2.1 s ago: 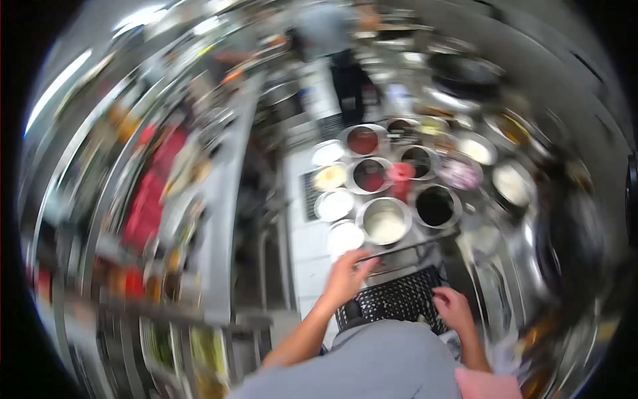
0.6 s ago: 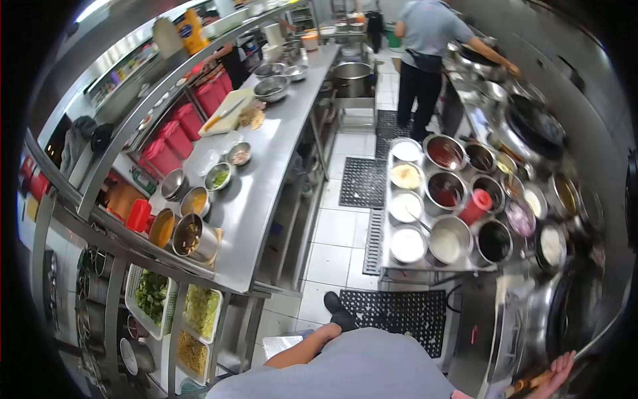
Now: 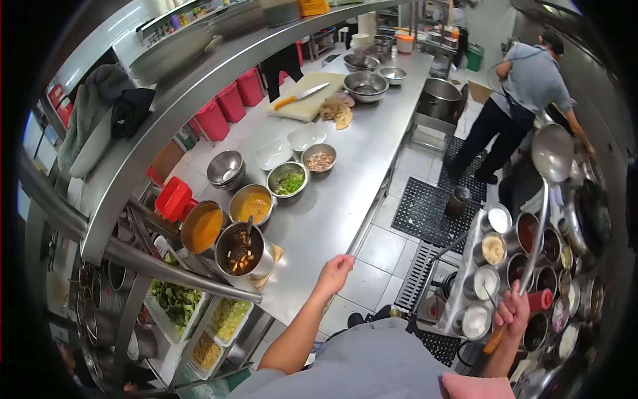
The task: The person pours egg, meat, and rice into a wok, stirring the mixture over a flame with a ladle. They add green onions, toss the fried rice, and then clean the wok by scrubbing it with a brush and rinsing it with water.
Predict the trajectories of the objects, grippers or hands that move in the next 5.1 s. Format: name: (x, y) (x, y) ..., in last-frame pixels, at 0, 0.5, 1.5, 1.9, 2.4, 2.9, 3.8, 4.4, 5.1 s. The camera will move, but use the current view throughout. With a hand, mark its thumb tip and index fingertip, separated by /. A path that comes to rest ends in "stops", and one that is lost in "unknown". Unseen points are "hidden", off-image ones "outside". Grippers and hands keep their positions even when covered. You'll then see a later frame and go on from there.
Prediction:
long steel ladle with wooden handle: (538, 237) (394, 138) (295, 184) (289, 175) (292, 179) (291, 162) (256, 168) (227, 202) (226, 198)
small steel bowl for diced meat: (319, 160) (320, 156) (310, 234) (304, 248) (303, 249) (303, 252) (303, 257) (299, 278) (290, 283)
left hand: (352, 259)/(353, 262) (321, 170)/(322, 176) (314, 255)/(315, 259) (308, 270)/(309, 273) (306, 272)/(306, 276) (305, 275)/(305, 278) (307, 278)/(308, 282) (306, 299)/(307, 303) (299, 306)/(301, 310)
right hand: (518, 293)/(516, 284) (415, 183)/(418, 185) (336, 187)/(321, 181) (332, 179)/(315, 169) (332, 177)/(318, 177) (326, 155)/(313, 160) (285, 154)/(274, 159) (243, 198)/(244, 197) (241, 190)/(243, 190)

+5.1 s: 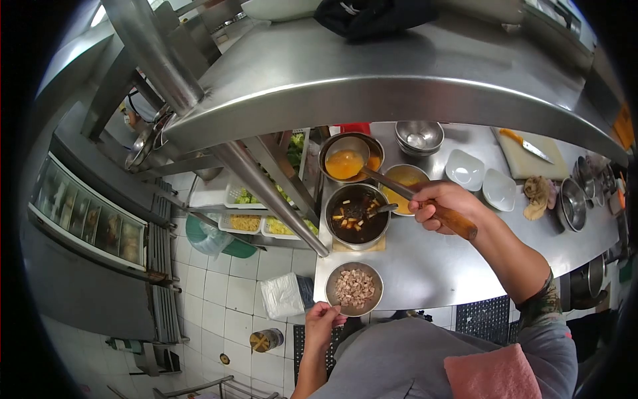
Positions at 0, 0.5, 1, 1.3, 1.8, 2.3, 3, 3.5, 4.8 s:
long steel ladle with wooden handle: (397, 188) (412, 188) (436, 293) outside hidden hidden hidden hidden hidden
small steel bowl for diced meat: (354, 289) (358, 239) (395, 168) (500, 297) hidden hidden outside hidden hidden
left hand: (337, 306)/(334, 310) (343, 260)/(339, 265) (382, 181)/(377, 183) (479, 304)/(471, 304) unknown
right hand: (417, 198)/(418, 201) (440, 196)/(439, 197) (443, 374)/(446, 340) outside unknown

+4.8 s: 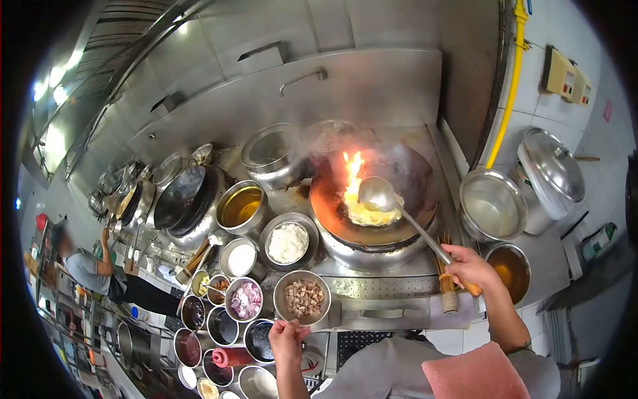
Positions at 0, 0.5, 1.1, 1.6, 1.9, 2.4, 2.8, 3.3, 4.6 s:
long steel ladle with wooden handle: (419, 229) (417, 216) (426, 230) (403, 221) (409, 216) (423, 230) (429, 232) (431, 216) (426, 218)
small steel bowl for diced meat: (302, 298) (303, 302) (304, 303) (301, 305) (293, 314) (299, 310) (304, 305) (305, 311) (333, 216)
left hand: (294, 320)/(291, 325) (295, 324)/(292, 329) (296, 326)/(293, 332) (293, 328)/(290, 334) (287, 337)/(284, 342) (292, 331)/(289, 337) (296, 327)/(293, 333) (297, 332)/(295, 338) (322, 236)/(320, 242)
right hand: (442, 265)/(437, 241) (434, 261)/(432, 237) (452, 271)/(446, 247) (425, 258)/(421, 235) (425, 254)/(422, 230) (451, 270)/(444, 248) (454, 268)/(446, 245) (454, 260)/(450, 236) (456, 257)/(449, 234)

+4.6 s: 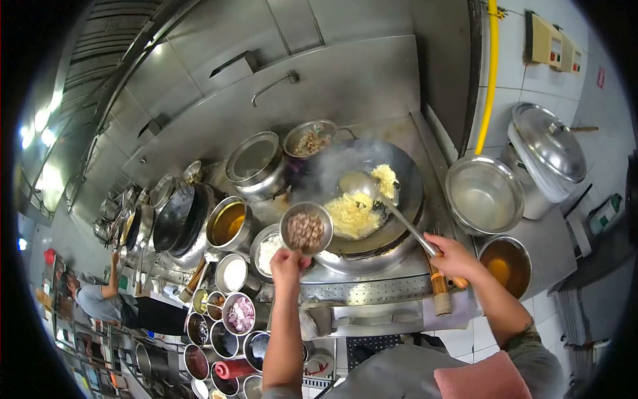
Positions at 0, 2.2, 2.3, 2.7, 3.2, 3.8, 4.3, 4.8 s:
long steel ladle with wooden handle: (404, 221) hidden hidden (387, 214) (423, 209) (406, 218) (408, 217) (380, 219)

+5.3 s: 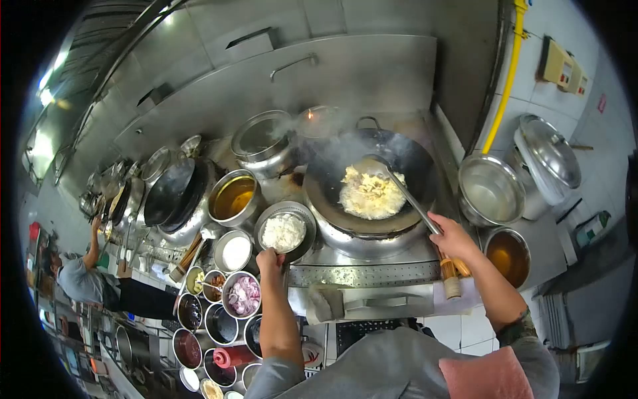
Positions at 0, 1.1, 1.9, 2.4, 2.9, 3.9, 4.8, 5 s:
long steel ladle with wooden handle: (414, 202) (458, 199) hidden hidden hidden (404, 130) (413, 146) (398, 149)
steel bowl for white rice: (283, 231) (365, 157) outside outside outside hidden hidden hidden
steel bowl of chopped green onions: hidden hidden hidden hidden outside (293, 233) (284, 235) (284, 235)
left hand: (273, 250)/(276, 249) (354, 175)/(352, 168) unknown
right hand: (434, 239)/(432, 215) (488, 250)/(485, 223) unknown

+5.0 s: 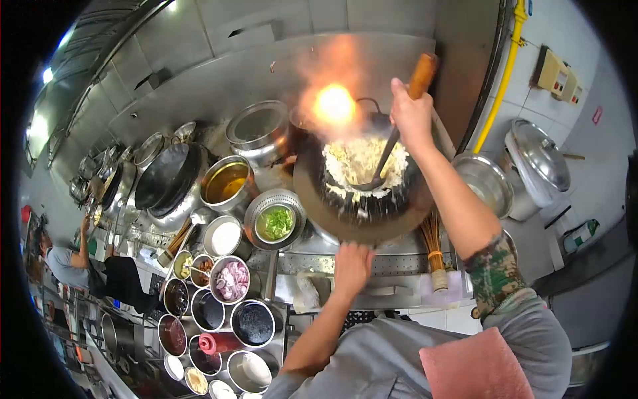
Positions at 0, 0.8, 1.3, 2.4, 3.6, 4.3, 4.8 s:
long steel ladle with wooden handle: (393, 140) (386, 131) (417, 137) (388, 132) (413, 129) (398, 136) (387, 137)
large black wok: (364, 182) (365, 174) (366, 199) (366, 172) (364, 172) (367, 174) (362, 175)
left hand: (374, 256)/(368, 255) (375, 223)/(368, 216) (382, 281)/(374, 279) (375, 229)/(368, 224) (373, 227)/(367, 222) (380, 231)/(374, 230) (366, 252)/(359, 247)
right hand: (395, 83)/(397, 100) (396, 82)/(398, 94) (432, 71)/(433, 85) (399, 78)/(404, 90) (430, 77)/(435, 95) (396, 74)/(399, 84) (391, 79)/(397, 97)

